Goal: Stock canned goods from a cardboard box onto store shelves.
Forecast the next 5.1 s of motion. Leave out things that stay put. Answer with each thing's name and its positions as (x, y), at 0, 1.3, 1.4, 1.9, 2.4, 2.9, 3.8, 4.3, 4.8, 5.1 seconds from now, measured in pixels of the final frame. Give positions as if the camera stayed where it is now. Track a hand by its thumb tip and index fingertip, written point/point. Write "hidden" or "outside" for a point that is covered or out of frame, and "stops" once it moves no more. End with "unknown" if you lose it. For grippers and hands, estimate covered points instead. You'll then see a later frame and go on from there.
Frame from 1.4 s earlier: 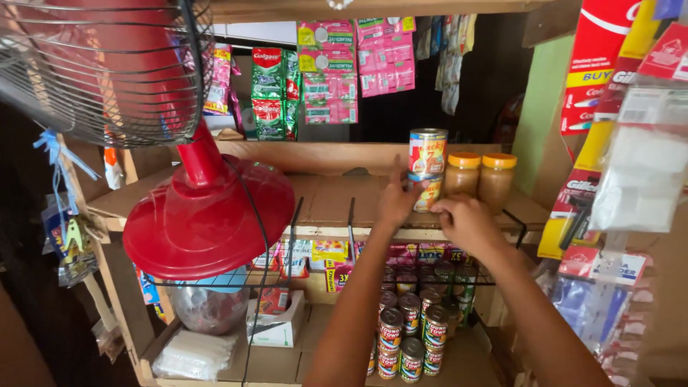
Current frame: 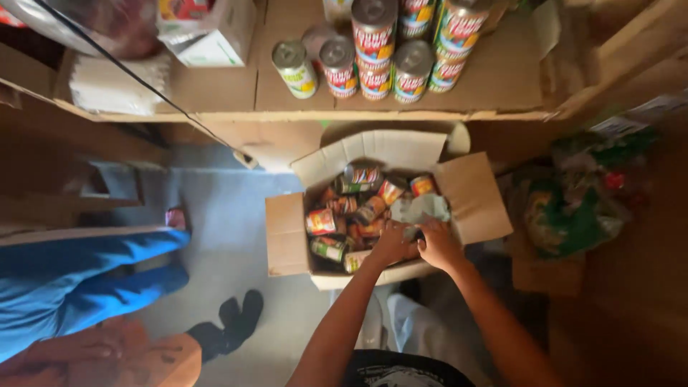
pale green cloth: (420, 210) (406, 177) (419, 180) (435, 244) (444, 207) (443, 244) (435, 256) (429, 250) (417, 235) (417, 242)
red and yellow Lucky 7 can: hidden (397, 183) (406, 183) (426, 192) (429, 221) (417, 218) (434, 206) (417, 218) (400, 205) (410, 212)
left hand: (417, 247)/(412, 227) (385, 227)/(386, 219) (384, 222)/(384, 214) (442, 205)/(422, 174) (407, 195)/(431, 188) (419, 199)/(411, 191) (452, 211)/(430, 184) (434, 210)/(418, 196) (376, 190)/(390, 181) (388, 198)/(399, 192)
right hand: (419, 240)/(417, 224) (400, 202)/(409, 165) (403, 194)/(427, 169) (445, 218)/(438, 213) (446, 227)/(450, 202) (443, 266)/(441, 241) (443, 204)/(440, 203) (448, 206)/(450, 205) (424, 211)/(421, 195) (430, 202)/(418, 205)

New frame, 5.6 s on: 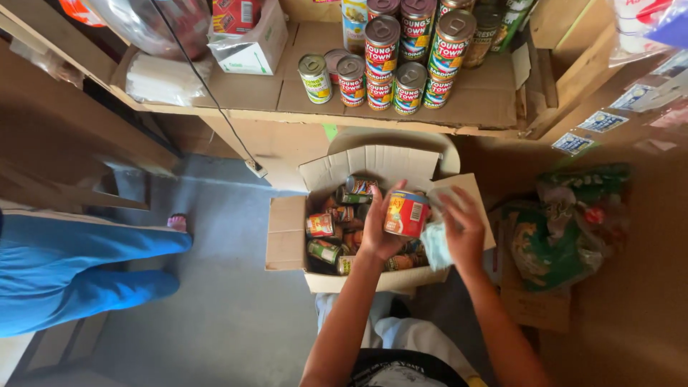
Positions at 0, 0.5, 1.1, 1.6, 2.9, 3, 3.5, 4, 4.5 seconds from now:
pale green cloth: (436, 241) (427, 251) (439, 235) (412, 256) (414, 230) (409, 215) (446, 217) (407, 223) (405, 224)
red and yellow Lucky 7 can: (405, 214) (401, 206) (403, 216) (402, 214) (399, 212) (399, 218) (399, 212) (390, 219) (381, 213)
left hand: (372, 189)/(405, 180) (379, 190)/(391, 174) (383, 195)/(403, 184) (381, 193)/(404, 192) (406, 225)/(397, 194) (415, 227)/(399, 202) (393, 200)/(402, 198) (383, 200)/(401, 209) (376, 202)/(400, 207)
right hand: (445, 209)/(443, 194) (427, 223)/(425, 216) (445, 202)/(443, 190) (429, 222)/(430, 206) (425, 237)/(410, 211) (418, 232)/(409, 206) (466, 192)/(460, 185) (421, 246)/(409, 215) (410, 229)/(427, 204)

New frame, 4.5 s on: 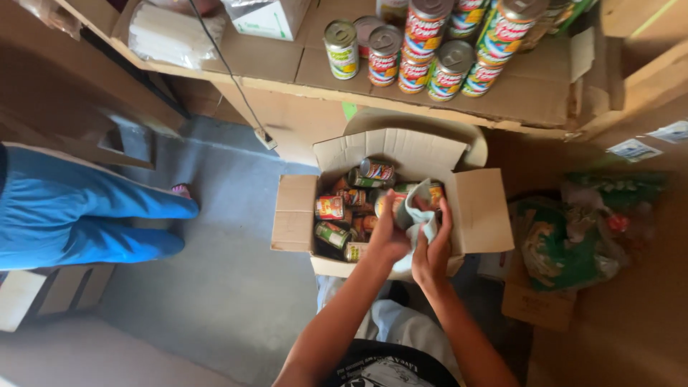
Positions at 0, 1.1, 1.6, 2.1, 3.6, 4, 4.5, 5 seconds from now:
pale green cloth: (419, 220) (418, 221) (418, 221) (418, 221) (418, 221) (405, 220) (405, 215) (391, 191)
red and yellow Lucky 7 can: (393, 204) (427, 159) hidden outside hidden hidden hidden hidden
red and yellow Lucky 7 can: (434, 193) (434, 193) (434, 193) (434, 193) (434, 193) (434, 193) (405, 175) (399, 175)
left hand: (389, 192)/(414, 199) (415, 136)/(425, 129) unknown
right hand: (423, 226)/(444, 201) (422, 175)/(433, 133) unknown

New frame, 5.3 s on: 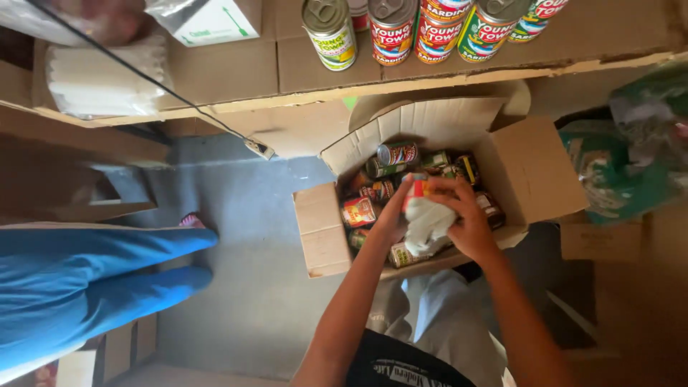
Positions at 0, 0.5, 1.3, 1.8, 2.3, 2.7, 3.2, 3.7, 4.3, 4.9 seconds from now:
pale green cloth: (427, 224) (442, 212) (425, 255) (441, 216) (412, 231) (447, 245) (402, 245) (421, 250) (435, 215) (438, 253)
red and yellow Lucky 7 can: (426, 190) (415, 208) (425, 222) (414, 214) (407, 224) (422, 222) (418, 215) (415, 207) (415, 200) (444, 215)
left hand: (407, 179)/(429, 185) (410, 194)/(414, 188) (403, 203)/(412, 197) (400, 197)/(404, 190) (392, 202)/(407, 195) (399, 200)/(428, 195) (388, 194)/(414, 189) (432, 221)/(416, 185) (425, 191)/(414, 173) (463, 253)/(433, 178)
right hand: (445, 222)/(427, 196) (434, 225)/(444, 197) (452, 205)/(440, 199) (437, 218)/(442, 199) (419, 214)/(416, 190) (463, 217)/(462, 198) (437, 258)/(420, 234) (419, 224)/(426, 197) (439, 228)/(446, 202) (446, 205)/(434, 188)

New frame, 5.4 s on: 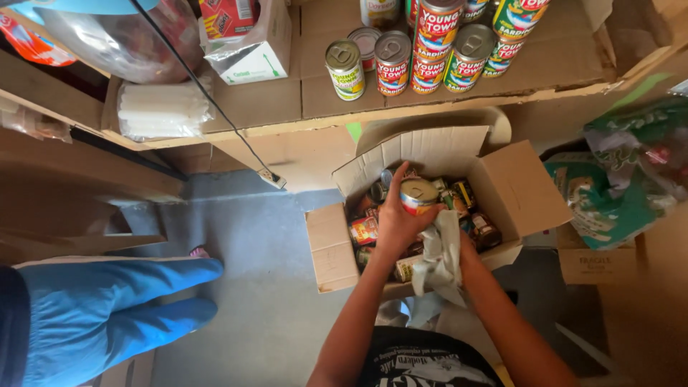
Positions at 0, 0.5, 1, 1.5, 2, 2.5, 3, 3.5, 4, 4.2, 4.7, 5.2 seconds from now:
pale green cloth: (439, 258) (430, 223) (448, 232) (443, 249) (441, 257) (429, 255) (431, 245) (440, 205) (456, 213) (456, 213) (456, 213) hidden
red and yellow Lucky 7 can: (418, 199) (422, 208) (426, 217) (417, 212) (417, 213) (410, 213) (417, 215) (400, 210) (410, 193) (415, 189) (421, 156) outside
left hand: (441, 209)/(404, 163) (433, 221)/(409, 167) (439, 236)/(416, 171) (432, 234)/(406, 171) (426, 235)/(402, 169) (425, 233)/(387, 171) (427, 236)/(395, 174) (419, 221)/(374, 172) (394, 188)/(393, 167) (390, 178)/(396, 164) (393, 138)/(408, 119) outside
right hand: (454, 210)/(447, 198) (425, 199)/(426, 186) (436, 213)/(434, 202) (432, 222)/(429, 211) (436, 229)/(431, 220) (429, 224)/(423, 215) (422, 212)/(418, 203) (438, 207)/(434, 186) (431, 186)/(414, 186) (428, 183)/(424, 175) (423, 166)/(428, 134) unknown

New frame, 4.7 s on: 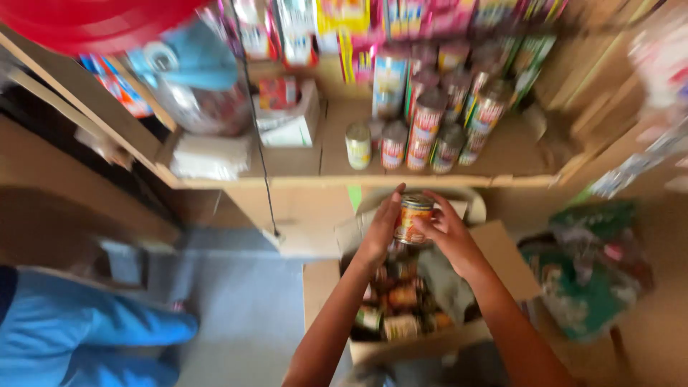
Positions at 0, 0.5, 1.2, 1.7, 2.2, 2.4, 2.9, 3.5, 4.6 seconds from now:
red and yellow Lucky 7 can: (415, 219) outside outside outside outside outside stops
left hand: (394, 196)/(406, 186) outside outside outside outside outside outside outside outside
right hand: (417, 222)/(421, 200) outside outside outside outside outside outside outside outside

